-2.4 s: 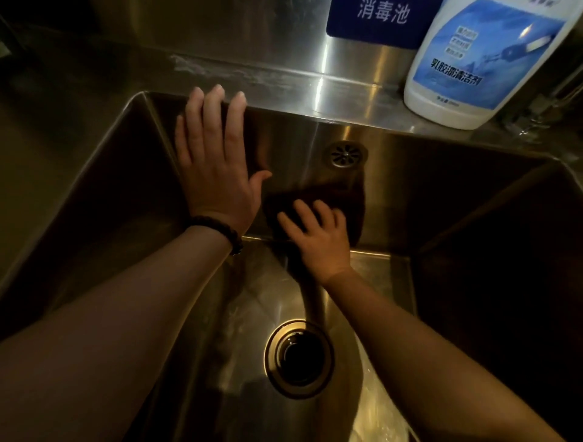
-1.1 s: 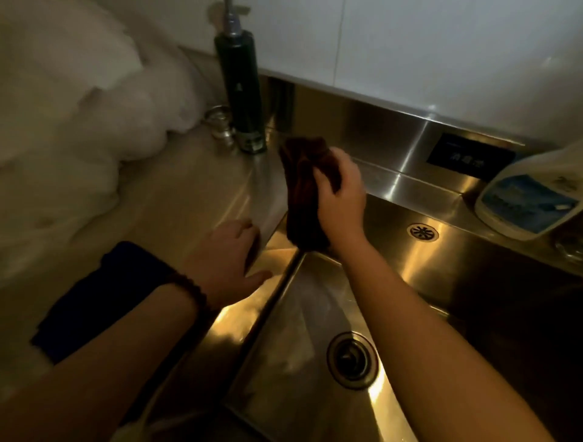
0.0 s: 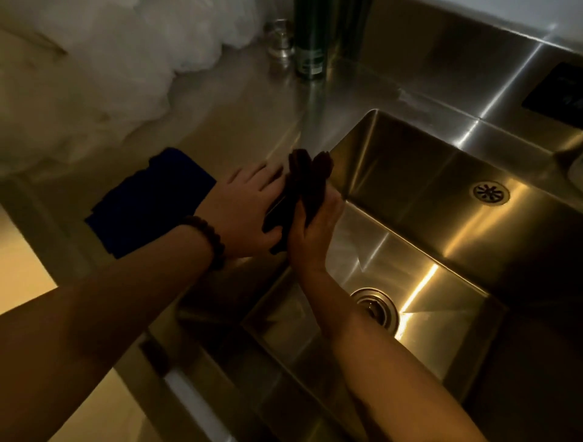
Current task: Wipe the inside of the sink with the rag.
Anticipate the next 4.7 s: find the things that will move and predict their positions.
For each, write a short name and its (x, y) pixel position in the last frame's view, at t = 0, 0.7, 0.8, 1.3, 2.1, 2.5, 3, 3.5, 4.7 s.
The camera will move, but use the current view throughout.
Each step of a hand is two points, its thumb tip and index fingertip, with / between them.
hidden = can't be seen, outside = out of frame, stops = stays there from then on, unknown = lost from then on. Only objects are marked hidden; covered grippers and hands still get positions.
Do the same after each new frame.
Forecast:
dark reddish-brown rag: (302, 190) (265, 265) (286, 233) (262, 269) (272, 288) (352, 229) (299, 312) (314, 382) (270, 379)
left hand: (285, 225)/(288, 176) (283, 226)/(290, 172) (285, 225)/(291, 171) (285, 226)/(292, 169) (285, 219)/(292, 166) (286, 218)/(290, 165) (283, 217)/(288, 169) (280, 270)/(294, 201) (252, 416)/(246, 321)
right hand: (300, 197)/(316, 180) (265, 282)/(270, 251) (295, 244)/(303, 216) (262, 287)/(258, 259) (278, 321)/(261, 316) (337, 233)/(332, 216) (295, 344)/(280, 338) (326, 372)/(309, 341) (241, 366)/(258, 321)

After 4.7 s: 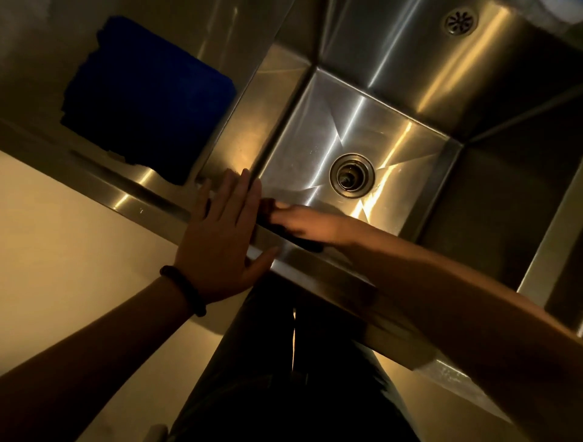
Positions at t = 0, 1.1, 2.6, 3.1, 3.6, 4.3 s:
dark reddish-brown rag: (284, 228) (363, 281) (558, 283) outside (554, 256) (511, 179)
left hand: (282, 240)/(257, 185) (282, 243)/(269, 192) (572, 316)/(580, 251) outside (532, 273)/(568, 222) (508, 170)/(489, 171)
right hand: (260, 222)/(262, 191) (385, 305)/(353, 270) (564, 306)/outside outside (554, 291)/outside (531, 255)/(565, 235)

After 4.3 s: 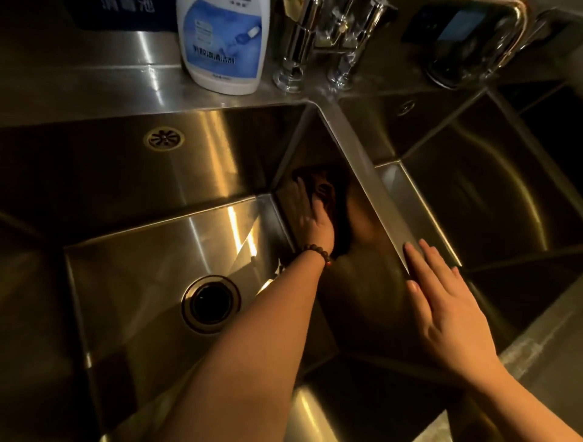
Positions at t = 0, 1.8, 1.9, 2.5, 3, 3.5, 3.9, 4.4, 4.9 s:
dark reddish-brown rag: (326, 202) hidden (358, 277) (367, 305) (309, 297) (256, 238) (258, 244) (266, 276) (268, 329)
right hand: (411, 281)/(407, 240) (419, 284)/(408, 245) (419, 284)/(408, 244) (414, 284)/(406, 243) (416, 283)/(408, 245) (415, 282)/(408, 243) (414, 283)/(408, 243) (413, 283)/(407, 243) (361, 302)/(351, 260)

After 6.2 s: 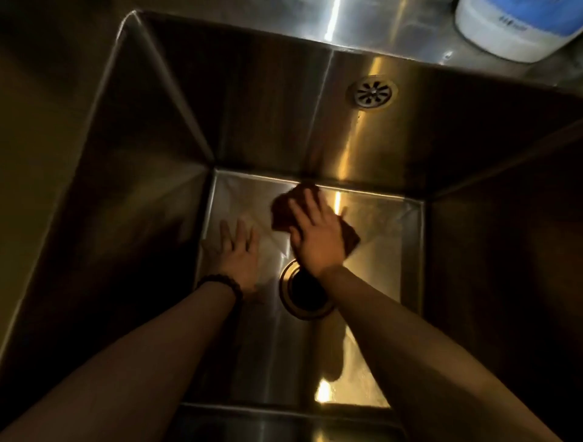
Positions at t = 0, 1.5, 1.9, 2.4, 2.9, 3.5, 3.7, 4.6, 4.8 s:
dark reddish-brown rag: (312, 221) (365, 312) (284, 374) (366, 298) (295, 296) (294, 347) (307, 330) (319, 294) (334, 300)
left hand: (266, 286)/(254, 227) (267, 304)/(255, 230) (263, 314)/(262, 239) (266, 310)/(260, 238) (259, 326)/(260, 239) (241, 291)/(259, 237) (239, 299)/(259, 239) (244, 311)/(261, 237) (289, 328)/(276, 231)
right hand: (292, 229)/(291, 204) (349, 338)/(345, 300) (273, 398)/(251, 383) (346, 313)/(344, 277) (280, 314)/(267, 300) (285, 375)/(268, 361) (298, 340)/(289, 332) (335, 303)/(322, 265) (342, 300)/(345, 258)

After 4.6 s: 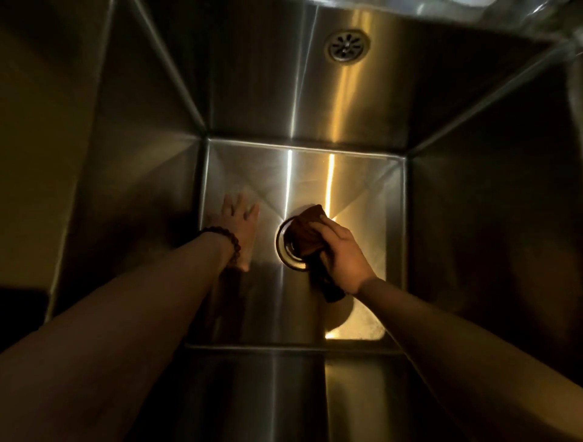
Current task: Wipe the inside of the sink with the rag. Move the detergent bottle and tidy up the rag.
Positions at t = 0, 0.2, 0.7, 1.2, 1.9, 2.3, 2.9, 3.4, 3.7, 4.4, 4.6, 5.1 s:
dark reddish-brown rag: (312, 244) (323, 242) (339, 271) (268, 259) (207, 206) (98, 220) hidden hidden hidden hidden hidden hidden
white spray bottle with blue label: hidden outside outside outside outside outside (357, 42) hidden outside outside hidden hidden
left hand: (246, 266)/(256, 200) (286, 269)/(269, 189) (353, 210)/(342, 164) (347, 153)/(286, 92) (278, 23)/(186, 11) (84, 10)/(13, 19) unknown
right hand: (326, 251)/(313, 219) (330, 242)/(331, 205) (330, 267)/(353, 188) (482, 74)/(475, 46) outside outside unknown

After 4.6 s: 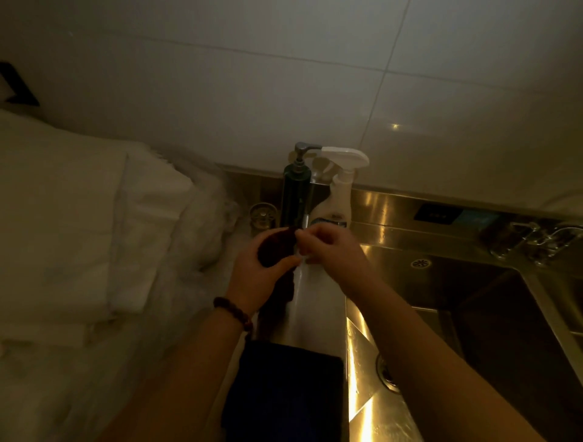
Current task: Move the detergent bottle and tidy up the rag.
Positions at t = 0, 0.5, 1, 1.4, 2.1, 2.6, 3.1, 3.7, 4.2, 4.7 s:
dark reddish-brown rag: (278, 269) (311, 262) (313, 277) (310, 255) (302, 291) (298, 296) (303, 299) (303, 295) stops
left hand: (298, 255)/(290, 229) (334, 283)/(323, 224) (306, 247)/(323, 233) (264, 222)/(273, 215) (245, 304)/(267, 305) (301, 296)/(297, 268) (276, 272)/(285, 255) (269, 269)/(269, 260) (307, 292)/(300, 264) (297, 283)/(284, 258)
right hand: (300, 234)/(299, 238) (316, 255)/(311, 249) (359, 249)/(353, 252) (377, 222)/(379, 223) (357, 330)/(350, 320) (309, 298)/(306, 278) (341, 283)/(342, 271) (333, 271)/(335, 259) (314, 290)/(315, 270) (319, 286)/(319, 268)

